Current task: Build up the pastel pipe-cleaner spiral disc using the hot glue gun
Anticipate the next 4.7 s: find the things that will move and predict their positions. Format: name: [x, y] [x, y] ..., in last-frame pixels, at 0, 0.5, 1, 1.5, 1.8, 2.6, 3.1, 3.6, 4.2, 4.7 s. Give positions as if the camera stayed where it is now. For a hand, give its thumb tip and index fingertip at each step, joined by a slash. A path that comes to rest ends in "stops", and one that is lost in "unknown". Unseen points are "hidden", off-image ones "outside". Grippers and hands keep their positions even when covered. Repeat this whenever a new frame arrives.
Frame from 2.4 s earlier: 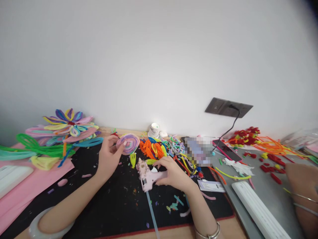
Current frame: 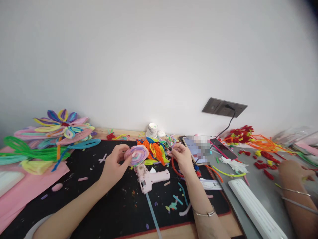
pastel pipe-cleaner spiral disc: [137, 155] [137, 155] [138, 155] [137, 155] [138, 155] [138, 155] [138, 156] [140, 159] stops
left hand: [134, 154]/[128, 149] [133, 156]/[129, 149] [133, 155]/[128, 149] [133, 155]/[128, 150] [133, 155]/[128, 149] [134, 155]/[128, 149] [134, 155]/[129, 150] [136, 157]/[133, 150] stops
right hand: [170, 149]/[173, 148] [169, 152]/[170, 143] [170, 153]/[170, 143] [168, 152]/[169, 150] [168, 151]/[166, 149] [169, 151]/[167, 148] [168, 151]/[167, 150] [169, 148]/[165, 146] [166, 151]/[166, 152] [164, 153]/[165, 152]

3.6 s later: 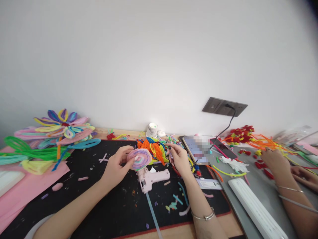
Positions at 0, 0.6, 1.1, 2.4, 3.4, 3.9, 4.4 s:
pastel pipe-cleaner spiral disc: [140, 159] [141, 160] [141, 160] [144, 163] stops
short lilac pipe-cleaner piece: [169, 151] [169, 150] [167, 152] [157, 152] [152, 155] stops
left hand: [136, 157]/[133, 149] [136, 157]/[135, 151] [136, 156]/[134, 151] [138, 161]/[139, 156] [140, 165]/[144, 158] [139, 163]/[144, 159] [139, 162]/[143, 157]
right hand: [169, 148]/[165, 146] [166, 151]/[166, 152] [164, 152]/[165, 152] [163, 155]/[160, 152] [160, 156]/[154, 157] stops

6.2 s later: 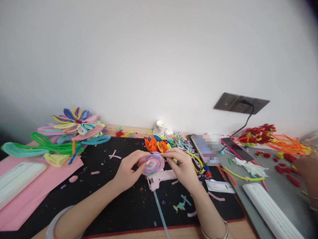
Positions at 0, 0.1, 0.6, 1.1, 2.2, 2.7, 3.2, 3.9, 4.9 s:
pastel pipe-cleaner spiral disc: [153, 163] [153, 163] [152, 162] [152, 163] [152, 168] [151, 168] [151, 168] [143, 152] [142, 154]
pink hot glue gun: [157, 178] [157, 178] [157, 178] [157, 178] [157, 178] [157, 178] [157, 178] [157, 178] [170, 157]
left hand: [146, 161]/[151, 156] [146, 161]/[151, 156] [146, 160]/[150, 154] [147, 163]/[148, 154] [149, 164]/[151, 156] [148, 163]/[151, 157] [148, 163]/[151, 156] [139, 149]/[136, 143] [139, 151]/[140, 147]
right hand: [168, 157]/[160, 157] [168, 157]/[159, 157] [168, 158]/[161, 154] [162, 159]/[160, 154] [160, 161]/[157, 156] [160, 162]/[157, 157] [160, 162]/[156, 160] [167, 165]/[163, 158] [164, 162]/[167, 163]

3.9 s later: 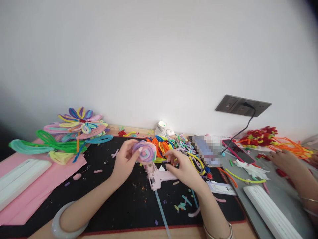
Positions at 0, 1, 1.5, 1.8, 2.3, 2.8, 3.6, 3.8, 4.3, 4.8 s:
pink hot glue gun: [157, 177] [173, 157] stops
left hand: [141, 149]/[138, 143] [141, 151]/[142, 147] [142, 152]/[143, 148] [141, 150]/[141, 146] [139, 149]/[139, 145] [138, 149]/[138, 143] [138, 149]/[137, 143] [139, 149]/[138, 144] [139, 150]/[140, 146] [140, 152]/[143, 149]
right hand: [168, 165]/[164, 158] [166, 162]/[168, 163] [166, 162]/[171, 165] [167, 160]/[172, 166] [167, 159]/[173, 168] [168, 158]/[172, 170] [171, 157]/[169, 165] [170, 158]/[171, 166] [168, 160]/[171, 167] [167, 161]/[170, 167]

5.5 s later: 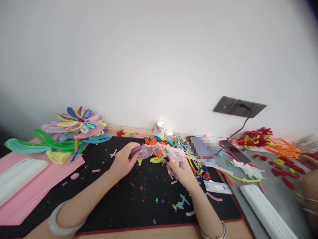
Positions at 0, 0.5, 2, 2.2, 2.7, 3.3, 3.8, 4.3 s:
pink hot glue gun: [174, 154] [176, 153] [156, 178] stops
short lilac pipe-cleaner piece: hidden hidden hidden hidden [185, 148] [182, 149] [183, 152] [180, 153]
left hand: [139, 150]/[140, 147] [136, 147]/[133, 141] stops
right hand: [166, 159]/[169, 164] [168, 158]/[171, 164] [183, 152]/[179, 152] [184, 148]/[184, 147] [186, 144]/[188, 146] [180, 147]/[184, 147] [184, 145]/[181, 146] [181, 147]/[176, 147]

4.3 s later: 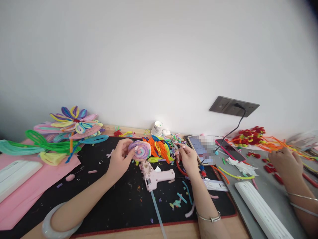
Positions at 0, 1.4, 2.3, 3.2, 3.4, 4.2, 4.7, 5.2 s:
pastel pipe-cleaner spiral disc: [141, 150] [141, 150] [144, 155] [159, 159] [162, 160] [162, 163] stops
short lilac pipe-cleaner piece: [177, 152] [176, 154] [175, 152] [177, 149] [180, 149] [173, 151] [169, 154] [167, 155]
left hand: [136, 148]/[132, 142] [136, 148]/[133, 143] [139, 152]/[136, 147] [153, 156]/[150, 150] [156, 156]/[154, 150] [155, 160]/[157, 155] stops
right hand: [178, 146]/[174, 146] [178, 147]/[176, 148] [175, 148]/[172, 144] [177, 149]/[176, 148] [180, 148]/[181, 150] [179, 154]/[175, 152] [176, 154]/[173, 154] [174, 155]/[171, 155]

